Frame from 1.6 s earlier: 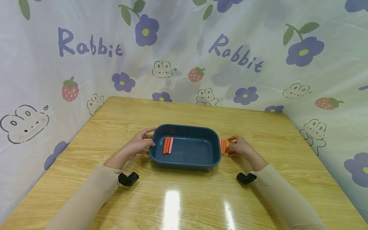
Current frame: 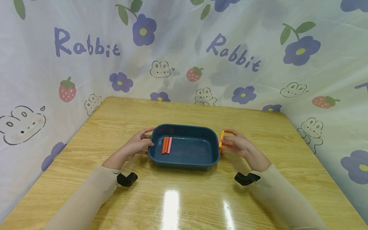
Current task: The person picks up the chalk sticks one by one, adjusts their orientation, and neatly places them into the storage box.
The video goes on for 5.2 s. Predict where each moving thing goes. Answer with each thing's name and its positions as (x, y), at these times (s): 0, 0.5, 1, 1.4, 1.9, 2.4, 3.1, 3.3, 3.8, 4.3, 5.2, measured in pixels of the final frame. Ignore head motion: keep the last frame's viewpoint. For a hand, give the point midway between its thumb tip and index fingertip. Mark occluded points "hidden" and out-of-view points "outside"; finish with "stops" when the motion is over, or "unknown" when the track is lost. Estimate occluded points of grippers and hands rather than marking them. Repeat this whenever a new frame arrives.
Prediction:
yellow chalk stick: (221, 139) (215, 134) (206, 131) (199, 129) (189, 128) (178, 130) (174, 135) (174, 138) (175, 144) (172, 145) (172, 145)
right hand: (218, 135) (211, 130) (201, 127) (195, 125) (183, 125) (173, 127) (168, 134) (167, 138) (168, 145) (168, 143) (177, 134)

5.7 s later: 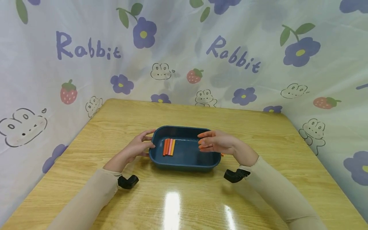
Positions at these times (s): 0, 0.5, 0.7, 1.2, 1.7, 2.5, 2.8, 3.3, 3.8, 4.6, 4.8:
orange chalk stick: hidden hidden hidden (224, 147) (224, 147) (223, 147) (225, 147) (226, 142) (223, 138) (209, 133) (206, 132)
right hand: (194, 139) (204, 149) (209, 150) (219, 149) (222, 145) (218, 146) (218, 145) (222, 139) (219, 136) (204, 130) (202, 130)

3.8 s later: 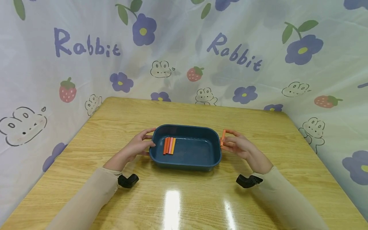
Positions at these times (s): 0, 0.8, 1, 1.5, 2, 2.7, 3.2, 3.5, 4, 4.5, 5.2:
orange chalk stick: (223, 137) (209, 132) (206, 131) (199, 131) (189, 131) (180, 134) (177, 141) (177, 143) stops
right hand: (219, 135) (205, 129) (202, 129) (194, 128) (185, 129) (174, 135) (171, 144) (170, 145) (171, 142) (175, 135) (193, 133)

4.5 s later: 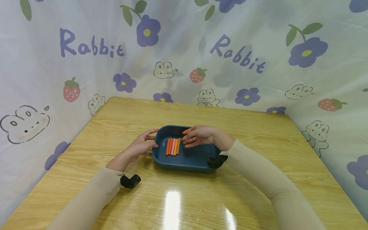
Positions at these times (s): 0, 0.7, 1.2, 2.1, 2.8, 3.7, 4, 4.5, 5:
orange chalk stick: hidden hidden hidden (225, 147) (224, 145) (225, 146) (226, 145) (227, 140) (220, 135)
right hand: (178, 136) (195, 134) (210, 139) (223, 144) (218, 141) (219, 143) (221, 141) (222, 136) (216, 131)

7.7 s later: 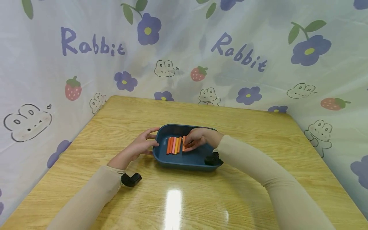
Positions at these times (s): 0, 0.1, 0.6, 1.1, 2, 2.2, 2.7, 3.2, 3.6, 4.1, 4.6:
right hand: (177, 145) (176, 145) (177, 144) (180, 134) (205, 136) (212, 137) (221, 138) (221, 139) (216, 141) (216, 141) (221, 138)

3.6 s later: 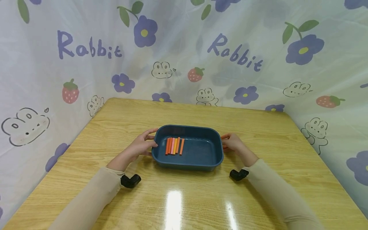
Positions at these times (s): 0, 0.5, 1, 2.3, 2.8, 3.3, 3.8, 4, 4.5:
pink chalk stick: hidden hidden (224, 141) (210, 130) (196, 129) (187, 135) (185, 142) (185, 146) (184, 147)
right hand: (214, 140) (214, 141) (219, 138) (205, 125) (192, 125) (181, 132) (178, 142) (178, 146) (178, 147)

